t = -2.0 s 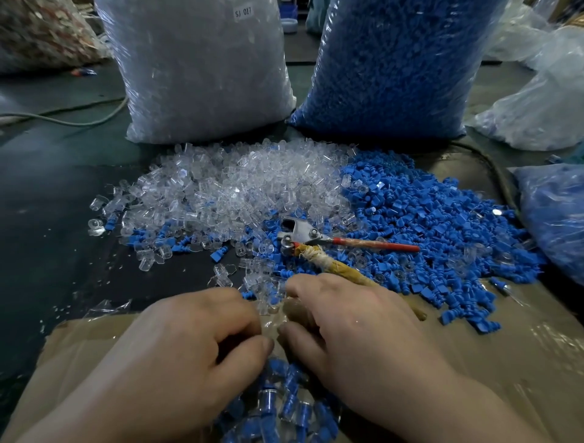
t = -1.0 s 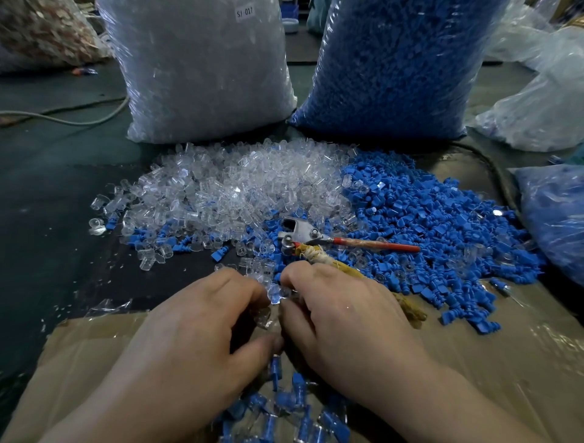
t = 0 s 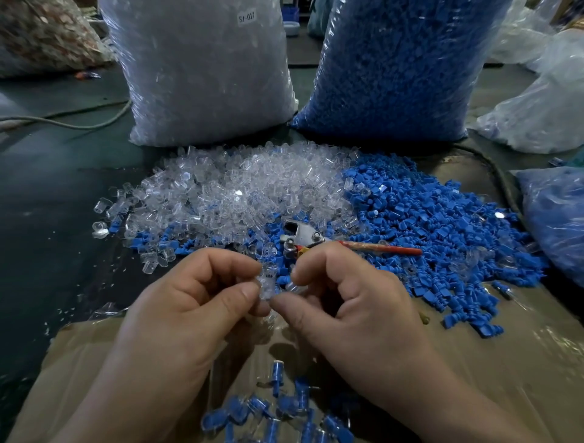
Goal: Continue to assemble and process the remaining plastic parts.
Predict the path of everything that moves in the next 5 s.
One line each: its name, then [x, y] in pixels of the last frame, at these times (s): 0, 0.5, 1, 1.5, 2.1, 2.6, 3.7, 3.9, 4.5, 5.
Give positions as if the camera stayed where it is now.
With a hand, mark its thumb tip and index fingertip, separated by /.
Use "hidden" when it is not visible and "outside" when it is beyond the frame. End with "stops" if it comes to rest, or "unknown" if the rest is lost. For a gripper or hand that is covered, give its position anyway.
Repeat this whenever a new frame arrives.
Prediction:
handful of blue plastic parts: hidden hidden hidden hidden hidden [388, 205] [316, 312] [321, 318] [321, 318] hidden
clear plastic cap: [261, 283] [245, 277] [266, 295] [257, 286] [266, 295] [266, 294] [255, 287] [272, 304] [285, 315] [257, 285]
left hand: [255, 307]/[258, 271] [232, 288]/[240, 266] [259, 301]/[260, 271] [248, 298]/[252, 276] [258, 303]/[264, 289] [260, 303]/[266, 282] [245, 287]/[252, 291] [259, 303]/[270, 311] [272, 313]/[285, 326] [248, 289]/[260, 289]
right hand: [269, 307]/[290, 283] [279, 297]/[281, 271] [280, 306]/[275, 270] [380, 228]/[404, 198] [363, 214]/[412, 177] [366, 207]/[382, 184] [322, 281]/[320, 257] [359, 330]/[347, 311] [315, 367]/[326, 316] [297, 293]/[298, 285]

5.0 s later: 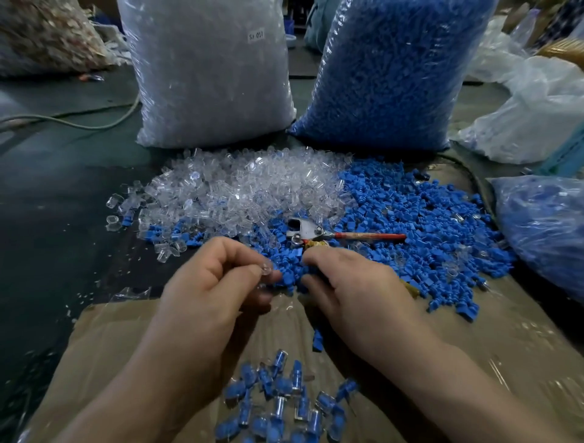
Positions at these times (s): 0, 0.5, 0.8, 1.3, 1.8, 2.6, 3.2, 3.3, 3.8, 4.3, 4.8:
pliers with red and yellow handles: [324, 239] [324, 239] [324, 239] [324, 239] [324, 239] [324, 239] [328, 245] [330, 245] [321, 254] [324, 272] [328, 253]
clear plastic cap: [266, 269] [269, 272] [283, 291] [268, 275] [280, 283] [268, 276] [269, 274] [268, 274] [257, 262] [263, 262] [254, 265]
small blue plastic plug: hidden [319, 265] [297, 279] [303, 292] [287, 283] [273, 274] [273, 272] [272, 271] [261, 257] [267, 255] [258, 261]
left hand: [257, 273]/[269, 272] [263, 281]/[267, 282] [276, 286]/[281, 288] [259, 275]/[269, 280] [278, 280]/[284, 279] [267, 283]/[269, 273] [265, 282]/[267, 274] [264, 281]/[268, 272] [251, 264]/[256, 256] [268, 266]/[261, 258] [252, 272]/[257, 264]
right hand: [300, 276]/[300, 270] [316, 273]/[310, 261] [291, 283]/[296, 279] [295, 299]/[290, 290] [284, 293]/[274, 279] [315, 276]/[315, 217] [332, 259]/[337, 230] [333, 259]/[337, 231] [329, 276]/[325, 244] [322, 291]/[317, 249] [326, 273]/[335, 235]

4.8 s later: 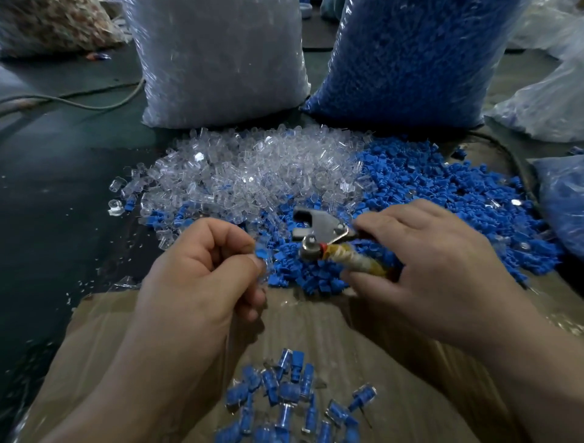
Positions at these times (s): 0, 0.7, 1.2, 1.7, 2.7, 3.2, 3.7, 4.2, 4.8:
pliers with red and yellow handles: [343, 247] [354, 241] stops
clear plastic cap: [258, 258] [278, 272] [296, 285] hidden hidden hidden hidden hidden hidden
small blue plastic plug: [262, 254] [303, 268] [304, 283] hidden hidden hidden hidden hidden hidden
clear plastic cap: hidden hidden hidden hidden hidden hidden hidden [242, 257] [284, 263]
small blue plastic plug: hidden hidden hidden hidden hidden hidden [267, 373] [291, 326] [309, 267]
left hand: [256, 265]/[260, 258] [294, 273]/[305, 259] [289, 277]/[288, 274] [276, 366]/[278, 337] [261, 278]/[264, 266] [237, 279]/[258, 253] [244, 272]/[251, 257] [238, 255]/[244, 247] [277, 276]/[273, 245]
right hand: [340, 270]/[351, 225] [313, 276]/[317, 278] [306, 289]/[322, 330] [270, 354]/[294, 351] [270, 348]/[268, 331] [272, 349]/[270, 344] [261, 374]/[274, 367] [287, 327]/[306, 326] [308, 275]/[307, 264]

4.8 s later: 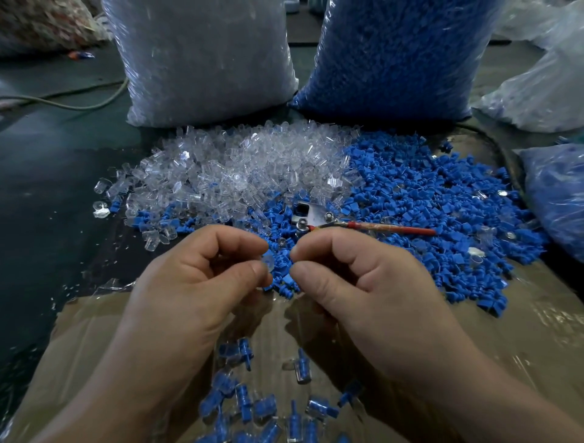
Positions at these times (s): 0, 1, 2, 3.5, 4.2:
pliers with red and yellow handles: [334, 225] [334, 225] [333, 231] [318, 260] [329, 231]
clear plastic cap: [268, 259] [279, 271] [249, 259] [250, 253] [257, 271]
small blue plastic plug: [292, 262] [284, 269] [255, 256] [253, 248] [262, 269]
left hand: [260, 273]/[258, 242] [277, 284]/[280, 258] [255, 274]/[250, 253] [247, 272]/[246, 244] [255, 278]/[255, 260]
right hand: [291, 271]/[290, 260] [285, 276]/[278, 272] [345, 252]/[347, 213] [330, 291]/[317, 235] [331, 257]/[333, 201]

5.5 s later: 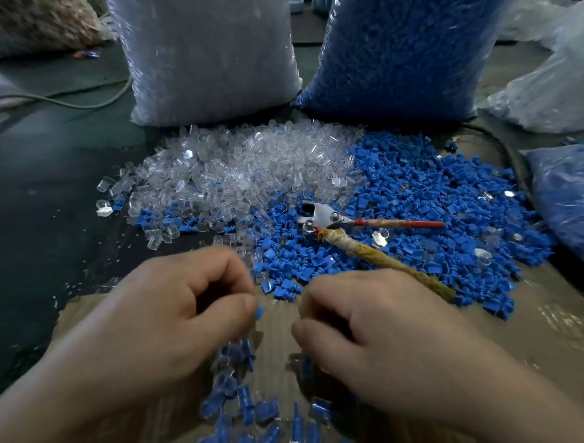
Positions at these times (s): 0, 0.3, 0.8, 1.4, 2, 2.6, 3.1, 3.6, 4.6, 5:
clear plastic cap: hidden hidden hidden hidden hidden hidden [260, 255] [272, 254] [283, 266] [287, 272]
left hand: [264, 302]/[257, 289] [268, 350]/[275, 325] [254, 282]/[242, 282] [258, 276]/[246, 248] [259, 278]/[264, 253] [277, 277]/[270, 276] [260, 261]/[255, 253] [264, 263]/[264, 265] [286, 289]/[284, 276] [294, 297]/[295, 265]
right hand: [289, 321]/[306, 319] [283, 364]/[289, 349] [274, 305]/[293, 296] [281, 323]/[271, 309] [266, 299]/[280, 269] [282, 280]/[292, 277] [308, 267]/[301, 267] [290, 275]/[281, 263] [291, 268]/[287, 251] [291, 267]/[281, 259]

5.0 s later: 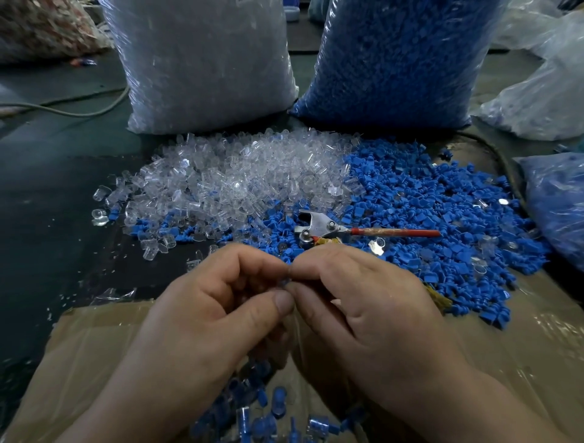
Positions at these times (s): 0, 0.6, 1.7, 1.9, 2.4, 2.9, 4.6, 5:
pliers with red and yellow handles: [339, 235] [341, 242] [322, 270] [324, 269] [320, 276] [328, 257] [330, 251] [330, 251]
clear plastic cap: [284, 284] [262, 268] [252, 262] [251, 259] hidden hidden hidden hidden
small blue plastic plug: [288, 280] [268, 263] [254, 255] [251, 253] [250, 255] [274, 287] hidden hidden
left hand: [292, 310]/[292, 277] [281, 297]/[261, 264] [255, 277]/[245, 258] [255, 276]/[242, 255] [276, 288]/[251, 262] [273, 296]/[272, 277] unknown
right hand: [288, 279]/[279, 271] [357, 247]/[377, 185] [334, 299]/[325, 247] [332, 300]/[321, 246] [325, 299]/[316, 255] [321, 275]/[336, 231] unknown

